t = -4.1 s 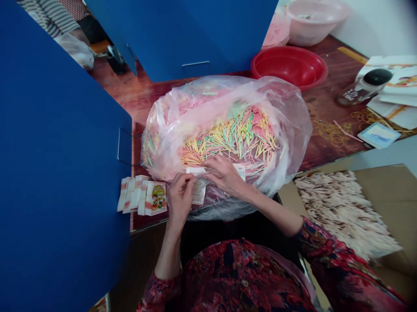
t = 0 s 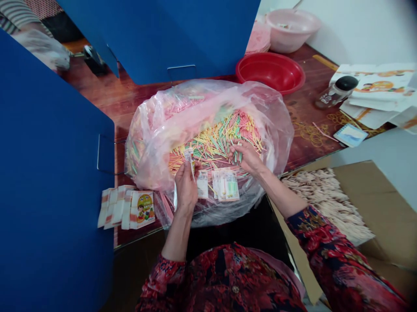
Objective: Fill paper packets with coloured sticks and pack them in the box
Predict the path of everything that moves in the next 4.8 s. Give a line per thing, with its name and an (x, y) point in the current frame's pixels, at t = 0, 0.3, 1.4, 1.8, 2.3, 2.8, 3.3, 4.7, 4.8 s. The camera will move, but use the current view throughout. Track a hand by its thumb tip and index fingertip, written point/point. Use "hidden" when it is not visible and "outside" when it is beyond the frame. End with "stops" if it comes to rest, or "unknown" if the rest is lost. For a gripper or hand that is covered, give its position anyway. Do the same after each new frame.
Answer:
small printed paper packet: (190, 161) (193, 162) (217, 174) (217, 173) (208, 168) (209, 169) (233, 183) (231, 188) (231, 188)
small printed paper packet: hidden hidden hidden hidden hidden hidden (198, 185) (206, 175) (205, 175)
small bunch of coloured sticks: (237, 154) (235, 158) (228, 154) (221, 161) (209, 172) (210, 175) (232, 183) hidden hidden
left hand: (189, 159)/(194, 163) (192, 160)/(197, 164) (211, 171)/(214, 169) (210, 170)/(214, 169) (202, 166)/(202, 163) (203, 166)/(204, 169) (192, 186)/(184, 178) (203, 173)/(205, 173) (202, 173)/(203, 172)
right hand: (231, 146)/(233, 142) (232, 150)/(233, 147) (229, 140)/(230, 140) (222, 149)/(218, 152) (212, 163)/(217, 162) (212, 162)/(216, 162) (234, 169)/(236, 173) (210, 165)/(215, 171) (210, 162)/(214, 168)

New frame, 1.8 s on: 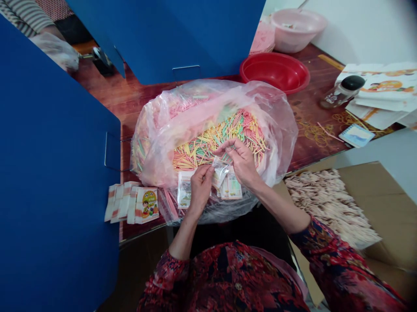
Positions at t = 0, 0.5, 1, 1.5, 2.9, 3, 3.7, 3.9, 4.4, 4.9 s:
small printed paper packet: (220, 171) (212, 165) (213, 167) (236, 181) (234, 185) stops
small printed paper packet: hidden hidden hidden (201, 182) (210, 172) (208, 172) (203, 170) (203, 170) (194, 165) (212, 141)
small bunch of coloured sticks: (225, 159) (213, 169) (214, 172) (235, 181) hidden hidden hidden hidden hidden hidden
left hand: (214, 167)/(217, 166) (206, 163)/(206, 160) (207, 163)/(208, 167) (196, 184)/(188, 175) (207, 171)/(209, 170) (205, 170)/(206, 170) (198, 171)/(201, 173) (198, 171)/(201, 173) (192, 165)/(196, 169) (210, 138)/(215, 141)
right hand: (226, 146)/(222, 149) (216, 160)/(220, 160) (216, 159)/(220, 160) (238, 167)/(239, 171) (213, 162)/(219, 169) (213, 160)/(218, 166) (214, 149)/(219, 144) (213, 148)/(217, 146) (219, 141)/(224, 146) (209, 158)/(217, 156)

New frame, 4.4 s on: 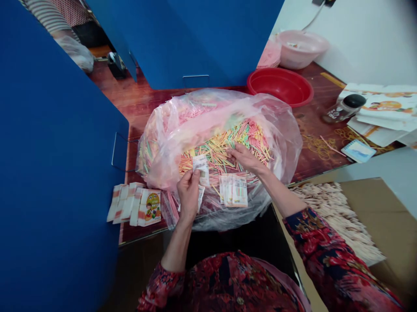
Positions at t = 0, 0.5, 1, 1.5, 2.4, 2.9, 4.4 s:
small printed paper packet: (201, 170) (220, 147) (203, 158) (209, 158) (192, 161) (194, 161) (216, 172)
left hand: (200, 169)/(202, 174) (219, 144)/(223, 147) (205, 157)/(207, 159) (211, 158)/(211, 159) (193, 162)/(197, 160) (196, 163)/(197, 166) (215, 172)/(218, 176)
right hand: (225, 148)/(230, 153) (216, 164)/(224, 163) (231, 160)/(232, 162) (230, 145)/(236, 147) (229, 150)/(234, 151) unknown

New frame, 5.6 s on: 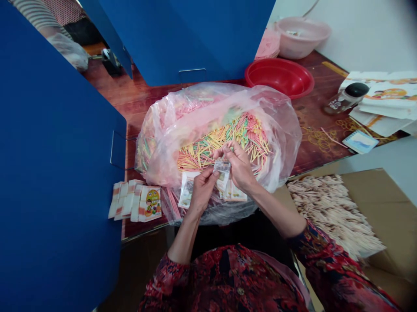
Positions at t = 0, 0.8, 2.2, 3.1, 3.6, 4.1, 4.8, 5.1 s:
small printed paper packet: (222, 172) (217, 165) (238, 184) stops
small printed paper packet: hidden hidden (187, 189) (207, 180) (202, 179) (199, 175) (204, 133) (206, 135)
small bunch of coloured sticks: (223, 159) (217, 169) hidden hidden hidden hidden hidden hidden
left hand: (220, 171)/(223, 170) (213, 164)/(214, 164) (181, 187)/(177, 188) (200, 176)/(203, 179) (195, 176)/(198, 179) (193, 173)/(196, 176) (200, 132)/(206, 132) (204, 132)/(208, 132)
right hand: (224, 145)/(224, 152) (220, 156)/(228, 161) (238, 172)/(239, 168) (216, 158)/(220, 162) (217, 158)/(221, 149) (222, 151)/(222, 150) (211, 149)/(218, 152) (210, 156)/(217, 155)

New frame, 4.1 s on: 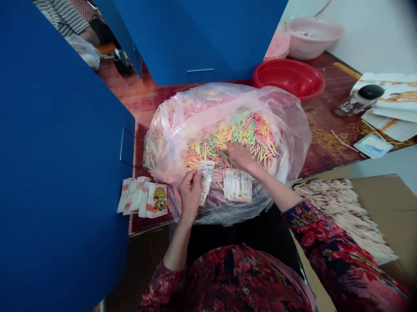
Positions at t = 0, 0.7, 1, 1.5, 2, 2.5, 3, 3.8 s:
small printed paper packet: (205, 174) (212, 133) (214, 134) (216, 131) (210, 145) (224, 161) (231, 166) (229, 166)
small bunch of coloured sticks: hidden (223, 153) (222, 149) (223, 144) (241, 153) (247, 150) (241, 148) (229, 168)
left hand: (200, 172)/(202, 175) (208, 132)/(214, 132) (211, 131)/(215, 132) (214, 129)/(218, 132) (210, 141)/(213, 143) (220, 156)/(222, 161) (226, 162)/(230, 163) (225, 162)/(225, 158)
right hand: (228, 151)/(228, 150) (218, 149)/(225, 152) (217, 155)/(224, 154) (217, 148)/(223, 151) (238, 155)/(235, 150) (248, 138)/(250, 143) (245, 126)/(242, 136) (230, 145)/(222, 146)

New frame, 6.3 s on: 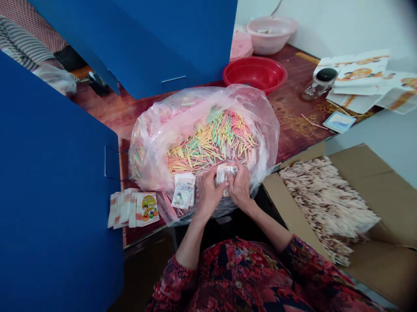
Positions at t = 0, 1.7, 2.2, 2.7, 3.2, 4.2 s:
stack of filled paper packets: (225, 176) (233, 167) (288, 188) (321, 213) (343, 230) (346, 232)
right hand: (229, 174)/(232, 163) (223, 177)/(233, 147) (293, 196)/(287, 187) unknown

